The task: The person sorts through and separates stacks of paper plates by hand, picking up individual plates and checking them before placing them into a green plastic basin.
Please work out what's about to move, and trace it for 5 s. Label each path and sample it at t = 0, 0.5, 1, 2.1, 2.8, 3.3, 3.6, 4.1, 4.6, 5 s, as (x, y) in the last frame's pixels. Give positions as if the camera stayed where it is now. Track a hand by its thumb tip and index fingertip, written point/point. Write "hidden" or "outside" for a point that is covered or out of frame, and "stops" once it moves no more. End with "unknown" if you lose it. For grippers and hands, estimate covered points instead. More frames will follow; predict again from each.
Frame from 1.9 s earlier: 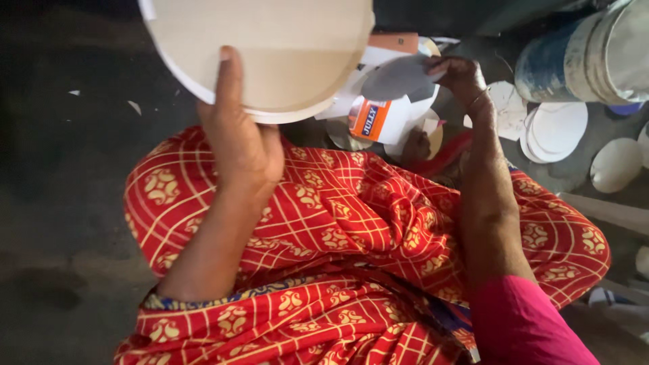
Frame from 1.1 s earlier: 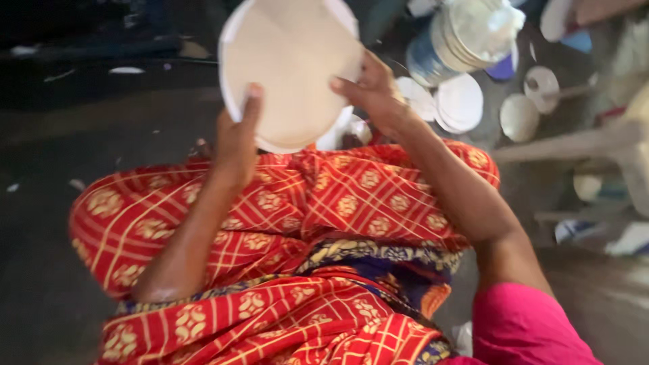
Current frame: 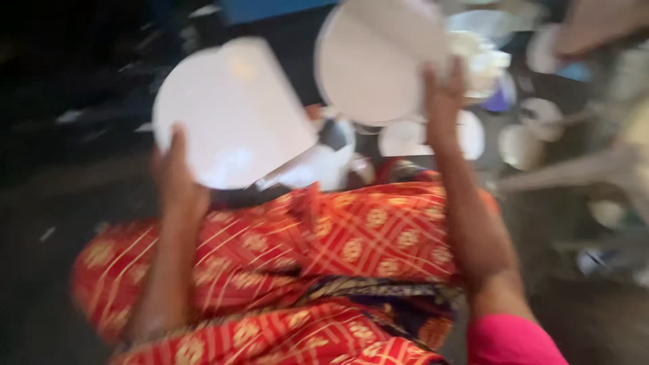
stack of white paper plates: (231, 114) (289, 135) (268, 123) (281, 115) (312, 167) (275, 107) (258, 102) (242, 108) (264, 101) (276, 107)
printed paper plate: hidden hidden hidden (291, 99) (310, 81) (392, 22) (391, 17) (390, 28) (390, 37) (356, 135)
creased white paper sheet: hidden hidden hidden hidden hidden hidden hidden (314, 54) (286, 75) (304, 85)
plain grey paper disc: (380, 59) (331, 55) (267, 108) hidden hidden hidden hidden hidden hidden hidden
left hand: (179, 130)/(185, 114) (263, 140)/(237, 93) (217, 119)/(245, 102) (245, 123)/(246, 107) (287, 142)/(280, 116) (257, 126)/(242, 102) (237, 121)/(218, 97) (235, 118)/(214, 95) (238, 121)/(223, 90) (255, 125)/(242, 92)
right hand: (421, 67)/(429, 52) (377, 96)/(386, 81) (314, 145)/(303, 140) (343, 87)/(357, 70) (372, 56)/(373, 57) (447, 21)/outside (416, 38)/(440, 15) (368, 96)/(368, 95) (413, 46)/(403, 32) (360, 74)/(345, 76)

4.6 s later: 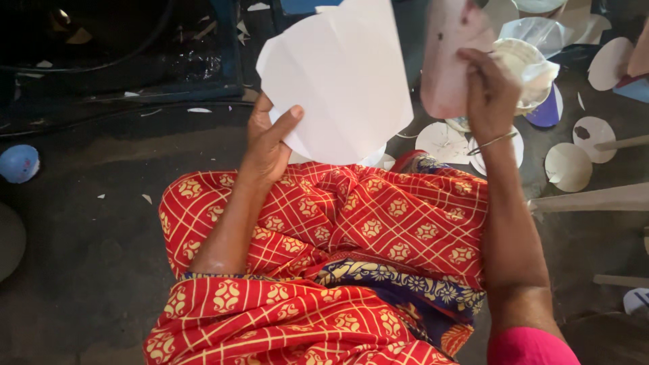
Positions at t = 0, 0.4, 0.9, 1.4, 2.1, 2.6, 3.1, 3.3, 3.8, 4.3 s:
stack of white paper plates: (324, 96) (334, 104) (339, 103) (316, 93) (308, 95) (317, 90) (309, 90) (316, 94) (332, 104) (339, 123)
printed paper plate: (453, 56) (403, 143) (397, 148) (409, 134) (414, 124) (392, 139) (388, 144) (386, 146) (403, 156) (424, 147)
creased white paper sheet: (350, 76) (364, 88) (402, 59) (425, 59) (426, 63) (401, 79) (403, 82) (400, 77) (411, 87) (415, 85)
left hand: (299, 110)/(290, 81) (312, 117)/(305, 85) (302, 109)/(304, 92) (279, 101)/(279, 81) (283, 100)/(273, 78) (302, 107)/(286, 81) (300, 109)/(281, 80) (304, 108)/(293, 76) (318, 112)/(310, 82) (317, 120)/(320, 101)
right hand: (474, 68)/(466, 53) (419, 85)/(403, 86) (422, 81)/(409, 89) (478, 58)/(464, 58) (479, 68)/(471, 88) (435, 78)/(424, 88) (440, 89)/(428, 96) (435, 91)/(423, 97) (429, 99)/(423, 103) (441, 95)/(438, 102)

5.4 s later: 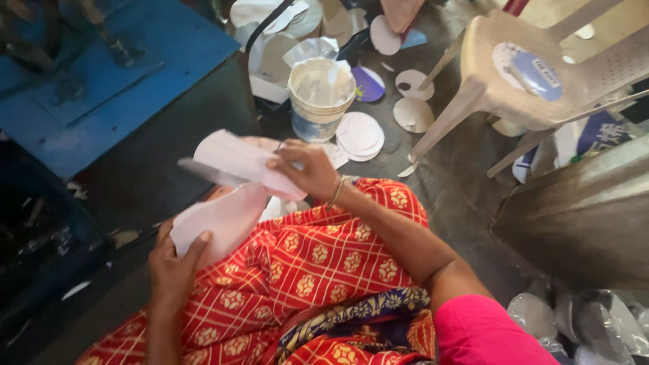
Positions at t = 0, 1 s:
stack of white paper plates: (218, 223) (229, 193)
creased white paper sheet: (243, 164) (315, 95)
left hand: (206, 231)/(196, 218) (197, 207)/(192, 176)
right hand: (275, 162)/(274, 157) (358, 98)/(353, 94)

